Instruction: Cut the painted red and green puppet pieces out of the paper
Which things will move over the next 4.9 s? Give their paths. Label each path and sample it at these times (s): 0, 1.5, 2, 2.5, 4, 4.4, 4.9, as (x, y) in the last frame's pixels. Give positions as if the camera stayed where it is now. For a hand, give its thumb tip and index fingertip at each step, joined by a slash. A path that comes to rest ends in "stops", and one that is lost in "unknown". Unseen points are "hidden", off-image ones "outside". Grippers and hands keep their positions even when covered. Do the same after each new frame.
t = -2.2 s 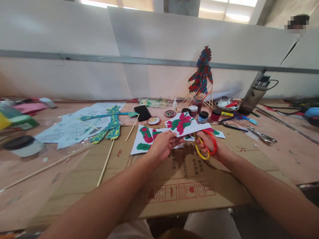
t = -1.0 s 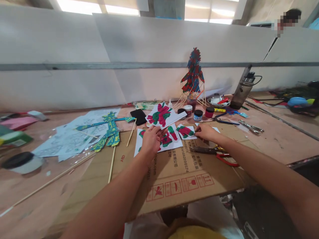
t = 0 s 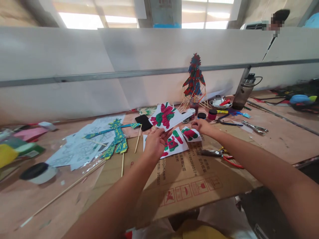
red and yellow handled scissors: (222, 154) (222, 154) (214, 143) (205, 128) (195, 128) (190, 138) (186, 141)
paper with large red and green flower shape: (166, 117) (163, 130) (166, 125) (171, 122) (164, 129) (156, 120) (157, 124)
small rounded red and green paper cutout: (191, 133) (212, 139) stops
left hand: (165, 129)/(160, 131) (161, 144)/(154, 145) (166, 138)/(158, 141) (173, 134)/(165, 139) (157, 133)/(153, 133) (150, 125)/(148, 124) (150, 128)/(147, 128)
right hand: (192, 128)/(191, 129) (223, 134)/(220, 136) unknown

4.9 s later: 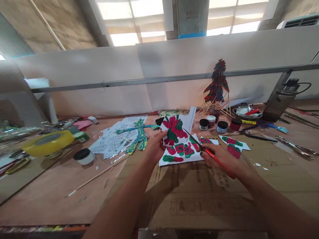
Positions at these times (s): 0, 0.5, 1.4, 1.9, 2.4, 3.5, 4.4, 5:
red and yellow handled scissors: (203, 150) (203, 150) (203, 149) (203, 149) (203, 148) (209, 148) (207, 146) (207, 143)
paper with large red and green flower shape: (176, 129) (177, 130) (178, 130) (179, 130) (181, 131) (188, 136) stops
left hand: (170, 132)/(167, 131) (171, 132)/(167, 133) (171, 132)/(170, 132) (174, 134)/(172, 134) (177, 135)/(174, 136) (185, 141)/(182, 143) (183, 143)/(177, 145) (185, 139)/(180, 141)

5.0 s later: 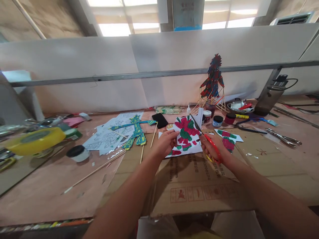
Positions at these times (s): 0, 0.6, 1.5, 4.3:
red and yellow handled scissors: (203, 136) (206, 131) (210, 124) (206, 134)
paper with large red and green flower shape: (186, 129) (178, 120) (186, 129) (176, 124)
left hand: (183, 133)/(177, 135) (175, 126)/(171, 129) (185, 134)/(177, 141) (177, 132)/(170, 135)

